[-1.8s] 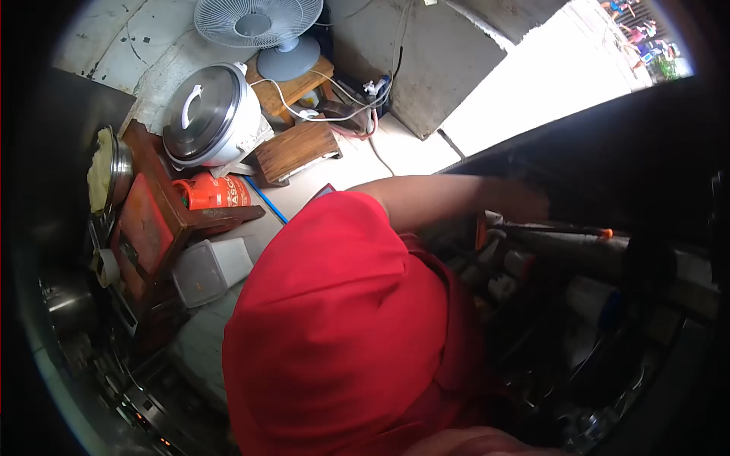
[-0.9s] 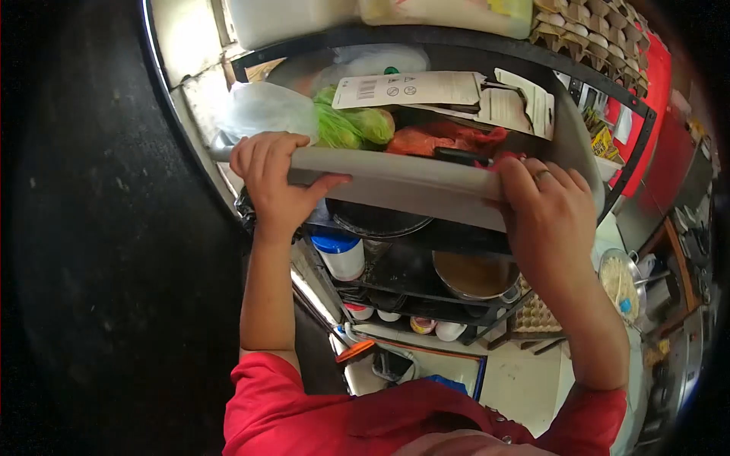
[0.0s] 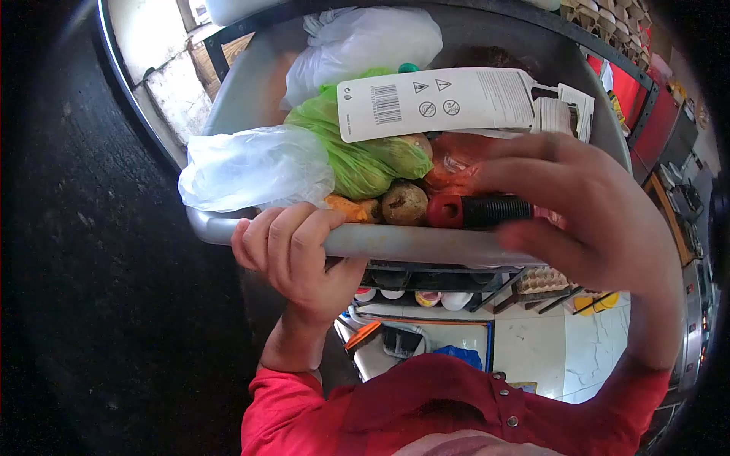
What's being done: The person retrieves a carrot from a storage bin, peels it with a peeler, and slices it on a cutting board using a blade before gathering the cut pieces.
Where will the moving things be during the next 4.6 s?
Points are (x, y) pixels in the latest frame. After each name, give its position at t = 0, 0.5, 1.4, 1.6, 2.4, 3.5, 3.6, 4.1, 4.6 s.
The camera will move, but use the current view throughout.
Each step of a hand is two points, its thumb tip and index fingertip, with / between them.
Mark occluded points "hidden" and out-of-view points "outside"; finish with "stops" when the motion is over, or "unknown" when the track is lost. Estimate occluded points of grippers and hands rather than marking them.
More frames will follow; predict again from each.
gray plastic storage bin: (411, 160) (404, 146) (375, 163) (375, 182) (364, 189) (378, 182) (375, 181) (401, 179) (445, 186)
white printed cardboard packaging: (456, 105) (440, 41) (452, 69) (454, 75) stops
translucent white plastic bag: (257, 169) (257, 169) (257, 169) (239, 193) (249, 114) (232, 118) stops
green plastic bag of vegetables: (359, 148) (359, 148) (359, 148) (359, 148) (359, 148) (302, 147) (299, 155) (321, 121) (321, 121)
left hand: (354, 232)/(339, 217) (353, 234)/(336, 217) (351, 236)/(336, 221) (347, 238)/(337, 224) (341, 240)/(335, 230) (345, 244)/(336, 230) (343, 245)/(335, 234) (347, 237)/(325, 233) (362, 221)/(327, 219)
right hand: (517, 248)/(501, 200) (491, 67)/(472, 56) (332, 100)/(303, 77) (284, 171)/(252, 142) (295, 148)/(269, 118) (328, 149)/(305, 119) (329, 150)/(305, 120) (391, 139)/(364, 101) (515, 134)/(493, 92)

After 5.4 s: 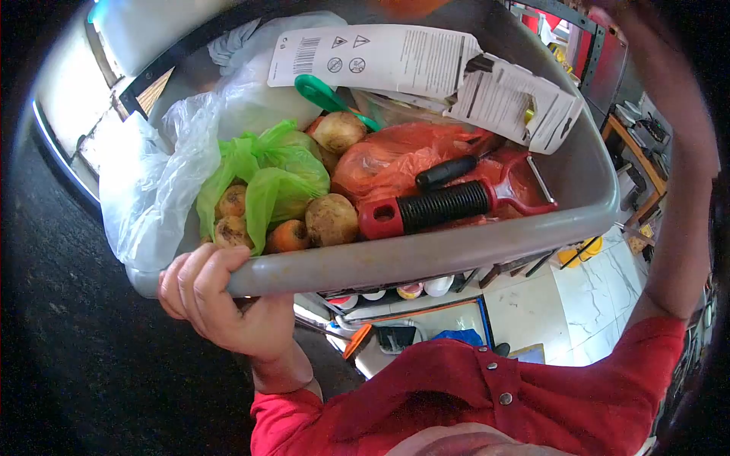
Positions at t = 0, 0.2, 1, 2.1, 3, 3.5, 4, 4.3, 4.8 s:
gray plastic storage bin: (371, 165) (390, 145) (409, 79) stops
large carrot: (411, 6) hidden (649, 260) (626, 349) hidden hidden (568, 364) (571, 365) (548, 372)
left hand: (278, 253)/(244, 254) (260, 220)/(215, 208) (404, 103)/(377, 81) (623, 346)/(622, 340) (619, 402)/(615, 404) (592, 405)/(583, 413) (579, 370)/(575, 373) (574, 373)/(579, 365) (540, 373)/(538, 369)

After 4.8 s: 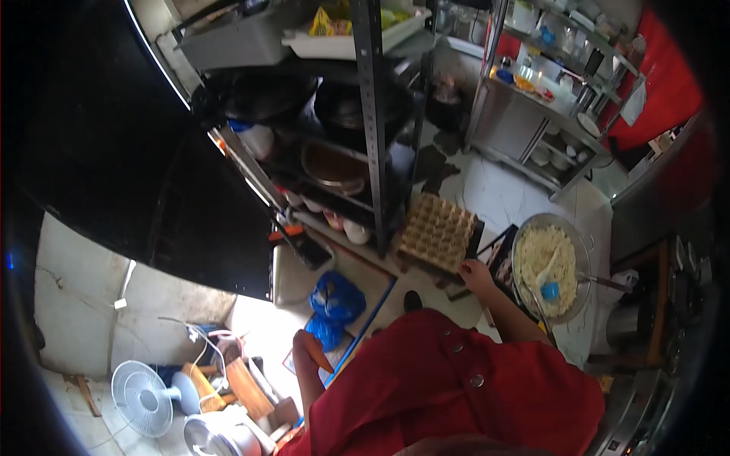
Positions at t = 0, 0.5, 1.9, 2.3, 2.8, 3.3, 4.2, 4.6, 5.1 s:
gray plastic storage bin: (237, 40) (237, 40) (249, 26) (238, 39) (215, 47) (175, 69) (198, 53) hidden hidden
large carrot: (317, 353) hidden (252, 34) (214, 66) (218, 59) (219, 58) (228, 97) (289, 376) outside
red and black peeler: hidden hidden hidden (213, 35) hidden hidden outside (277, 298) (283, 452)
crinkle cutter with black handle: hidden hidden hidden hidden hidden hidden hidden (241, 349) outside
left hand: (298, 334)/(305, 332) (292, 300)/(298, 296) (261, 40)/(252, 12) (227, 69)/(217, 44) (230, 64)/(219, 38) (228, 64)/(216, 38) (245, 96)/(217, 71) (255, 377)/(234, 336) outside
right hand: (462, 270)/(463, 267) (445, 56)/(442, 46) (401, 3)/outside (432, 24)/(423, 14) (191, 19)/(192, 27) (208, 51)/(203, 51) outside (252, 324)/(247, 325) outside

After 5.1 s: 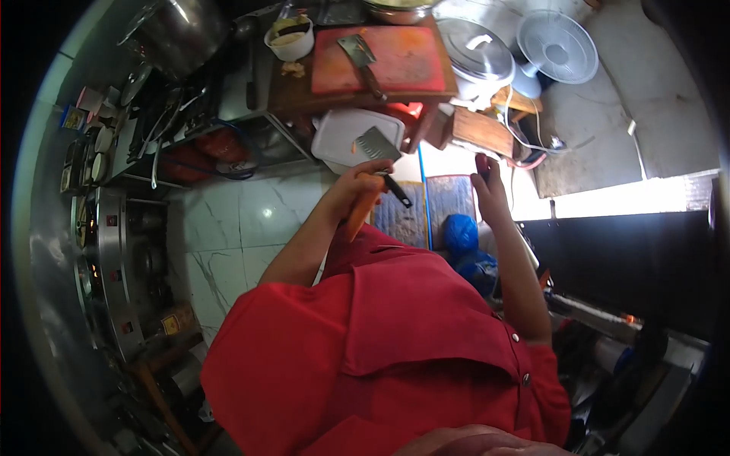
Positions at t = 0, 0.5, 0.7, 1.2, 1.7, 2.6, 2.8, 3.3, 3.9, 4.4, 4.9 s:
large carrot: (363, 205) (249, 137) (255, 143) (264, 144) (279, 91) (245, 150) (258, 118) (269, 106) (270, 102) (277, 98) (274, 97)
red and black peeler: (484, 168) (401, 57) stops
crinkle cutter with black handle: (381, 157) (252, 114) (258, 128) (266, 130) (290, 72) (248, 129) (268, 95) (327, 53) (352, 42) stops
small carrot end scrap: hidden hidden hidden (362, 31) (362, 31) (299, 65) stops
left hand: (376, 184)/(391, 165) (251, 123)/(258, 114) (255, 131)/(261, 128) (265, 133)/(270, 131) (283, 79)/(294, 72) (247, 138)/(252, 129) (266, 105)/(271, 96) (261, 89)/(272, 89) (260, 91)/(279, 91) (263, 85)/(281, 87) (257, 87)/(277, 84)
right hand: (472, 172)/(480, 159) (371, 73)/(372, 68) (349, 141)/(354, 143) (339, 136)/(341, 137) (356, 60)/(363, 61) (297, 57)/(298, 58) (281, 77)/(285, 78) (326, 62)/(332, 47) (359, 68)/(373, 64) (359, 74)/(368, 66) (398, 54)/(411, 52)

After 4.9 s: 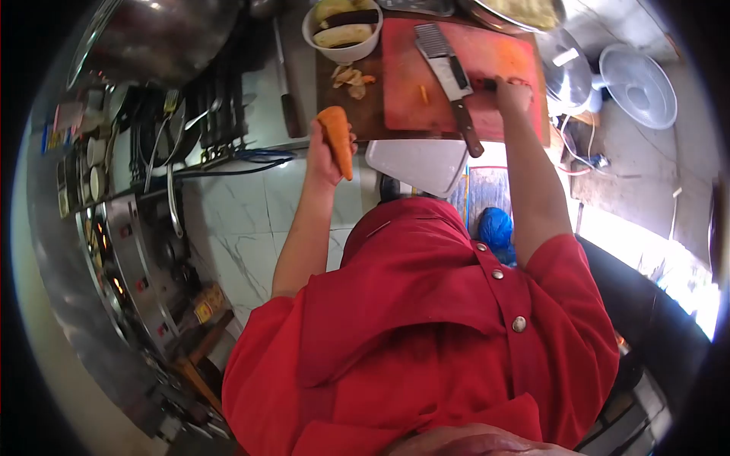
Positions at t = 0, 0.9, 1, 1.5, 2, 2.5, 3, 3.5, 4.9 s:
large carrot: (338, 139) (292, 87) (304, 90) (300, 90) (301, 87) (291, 82) (290, 81) (300, 84) (300, 83)
red and black peeler: (493, 84) (337, 96) (320, 72) (324, 79) (334, 92) (349, 118) (343, 117) (334, 104) (359, 106)
left hand: (310, 122)/(339, 116) (262, 87)/(284, 73) (272, 84)/(296, 72) (269, 83)/(293, 73) (272, 81)/(295, 70) (265, 79)/(287, 68) (264, 78)/(284, 67) (275, 76)/(295, 67) (276, 75)/(299, 68)
right hand: (494, 79)/(508, 78) (353, 107)/(354, 99) (332, 86)/(335, 77) (335, 91)/(337, 80) (345, 104)/(347, 93) (357, 126)/(358, 109) (350, 125)/(353, 114) (345, 116)/(349, 108) (363, 116)/(368, 104)

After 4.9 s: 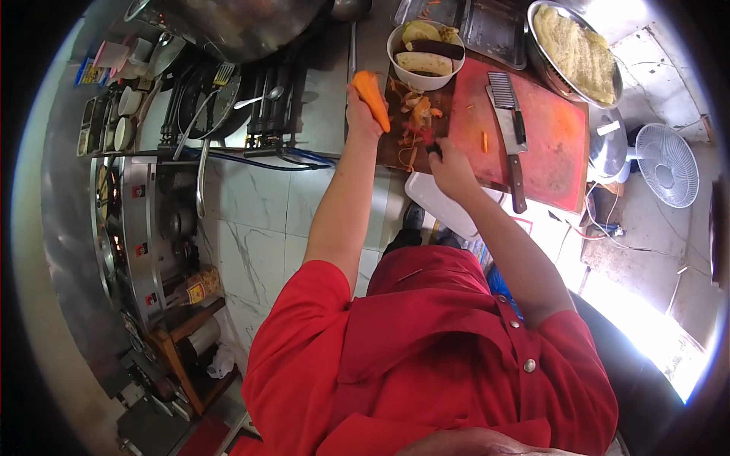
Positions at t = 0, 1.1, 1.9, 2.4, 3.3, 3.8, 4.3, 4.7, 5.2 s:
large carrot: (371, 98) (374, 98) (368, 82) (367, 86) (382, 101) (369, 100) (382, 104) (379, 103) (372, 94)
red and black peeler: (429, 139) (413, 146) (410, 65) (412, 125) (421, 109) (423, 146) (408, 119) (421, 108) (432, 144)
left hand: (349, 83)/(373, 83) (351, 84)/(374, 83) (349, 66)/(378, 59) (342, 75)/(366, 67) (356, 82)/(385, 78) (342, 87)/(370, 83) (357, 85)/(383, 84) (353, 82)/(382, 81) (349, 77)/(377, 75)
right hand: (431, 151)/(437, 140) (419, 158)/(424, 150) (419, 88)/(428, 74) (419, 140)/(422, 133) (427, 122)/(434, 118) (427, 155)/(431, 148) (414, 136)/(420, 130) (427, 121)/(433, 111) (436, 151)/(439, 145)

